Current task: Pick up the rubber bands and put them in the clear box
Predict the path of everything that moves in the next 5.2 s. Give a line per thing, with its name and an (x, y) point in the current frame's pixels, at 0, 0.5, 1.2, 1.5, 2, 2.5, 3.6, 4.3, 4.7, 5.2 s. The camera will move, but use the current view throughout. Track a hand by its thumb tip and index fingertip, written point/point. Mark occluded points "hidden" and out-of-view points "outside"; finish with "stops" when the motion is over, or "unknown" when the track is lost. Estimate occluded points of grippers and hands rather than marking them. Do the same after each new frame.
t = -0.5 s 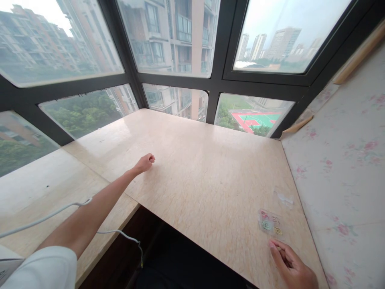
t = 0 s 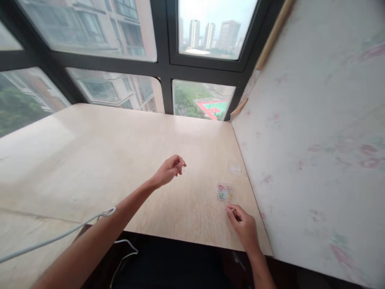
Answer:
clear plastic lid with white label: (235, 169) (235, 169) (235, 169) (235, 169) (231, 166) (248, 158) (233, 191) (228, 190) stops
left hand: (184, 164)/(181, 166) (228, 190)/(231, 194) (227, 189)/(229, 185) (219, 201)/(220, 180) (219, 199)/(220, 179) (218, 200)/(218, 179) (229, 199)/(230, 176) (226, 197)/(226, 177) (225, 198)/(223, 178) (225, 198)/(223, 180)
right hand: (229, 209)/(226, 209) (230, 208)/(227, 208) (231, 208)/(228, 209) (241, 197)/(237, 198) (227, 172)/(231, 156) (265, 154)/(243, 149) (235, 200)/(244, 179) (231, 197)/(235, 179) (231, 197)/(235, 180) (231, 197)/(232, 181)

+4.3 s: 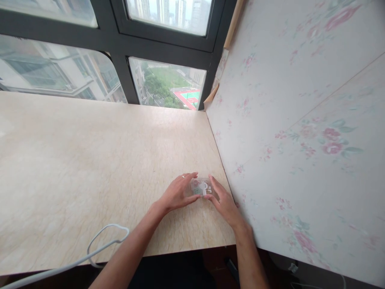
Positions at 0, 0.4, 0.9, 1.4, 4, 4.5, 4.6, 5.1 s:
right hand: (206, 194)/(209, 174) (205, 195)/(209, 175) (206, 194)/(207, 176) (209, 195)/(202, 178) unknown

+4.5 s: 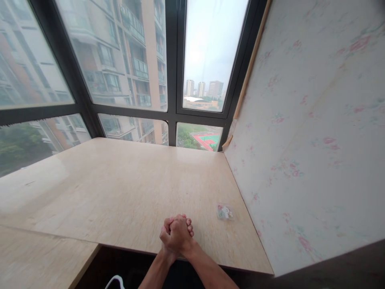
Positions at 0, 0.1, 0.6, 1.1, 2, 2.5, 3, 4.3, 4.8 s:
clear plastic box: (225, 213) (225, 213) (225, 213) (225, 213) (225, 213) (225, 213) (225, 213) (221, 208) (173, 197)
clear plastic lid with white label: (226, 211) (226, 211) (226, 211) (226, 211) (226, 211) (226, 211) (226, 211) (222, 207) (174, 195)
bunch of colorful rubber bands: (224, 214) (224, 214) (224, 214) (224, 214) (224, 214) (224, 214) (224, 214) (220, 209) (172, 197)

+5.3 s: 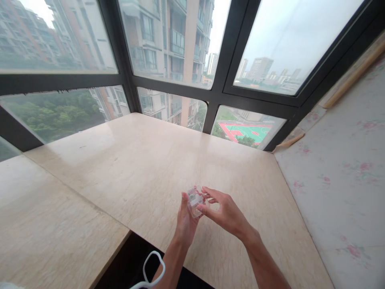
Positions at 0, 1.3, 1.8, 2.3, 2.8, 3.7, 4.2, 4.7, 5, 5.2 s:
clear plastic box: (196, 202) (193, 200) (171, 190) (145, 165) (146, 162) (277, 231) (286, 243) (285, 242) (285, 244) (286, 246)
clear plastic lid with white label: (197, 201) (195, 200) (211, 196) (239, 211) (237, 212) (303, 227) (294, 220) (305, 227) (305, 231) (305, 231)
bunch of colorful rubber bands: (195, 202) (193, 201) (171, 192) (160, 178) (152, 169) stops
left hand: (185, 193)/(197, 188) (188, 198)/(191, 189) (160, 184)/(175, 179) (150, 155)/(148, 162) (150, 152)/(147, 159) (293, 248)/(276, 219) (286, 255)/(280, 227) (282, 255)/(277, 222) (234, 210)/(231, 192) (173, 170)/(165, 162)
right hand: (200, 207)/(200, 187) (195, 208)/(190, 197) (208, 197)/(204, 188) (249, 206)/(235, 202) (246, 208)/(234, 204) (320, 228)/(308, 224) (311, 225)/(297, 214) (336, 250)/(329, 237) (293, 249)/(284, 237) (251, 247)/(245, 239)

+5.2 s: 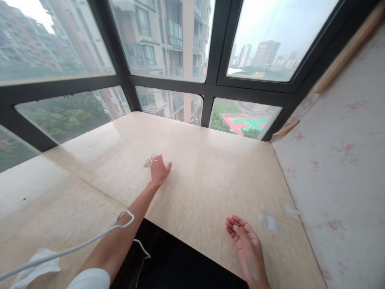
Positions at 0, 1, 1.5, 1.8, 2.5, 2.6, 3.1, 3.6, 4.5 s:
bunch of colorful rubber bands: (150, 161) (161, 163) (175, 165) stops
left hand: (170, 162)/(163, 155) (166, 158)/(162, 163) (173, 149)/(171, 151) (163, 168)/(156, 167) (172, 148)/(170, 155) (176, 147)/(174, 151) (158, 166)/(153, 162) (157, 173)/(157, 175) (141, 186)/(142, 185)
right hand: (236, 223)/(233, 218) (227, 229)/(225, 225) (228, 231)/(225, 226) (228, 232)/(224, 227) (226, 231)/(222, 227) (226, 231)/(222, 226) (225, 231)/(221, 227) (223, 232)/(221, 228) (220, 233)/(221, 227)

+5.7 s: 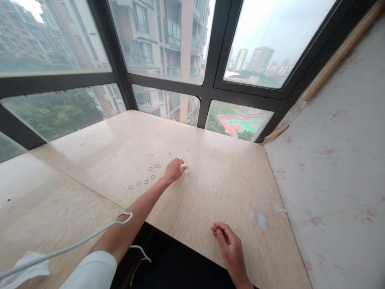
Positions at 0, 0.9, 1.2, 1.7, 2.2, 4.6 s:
left hand: (186, 166)/(184, 165) (196, 154)/(196, 152) (184, 156)/(185, 154) (161, 158)/(160, 157) (180, 162)/(180, 162) (160, 150)/(161, 151)

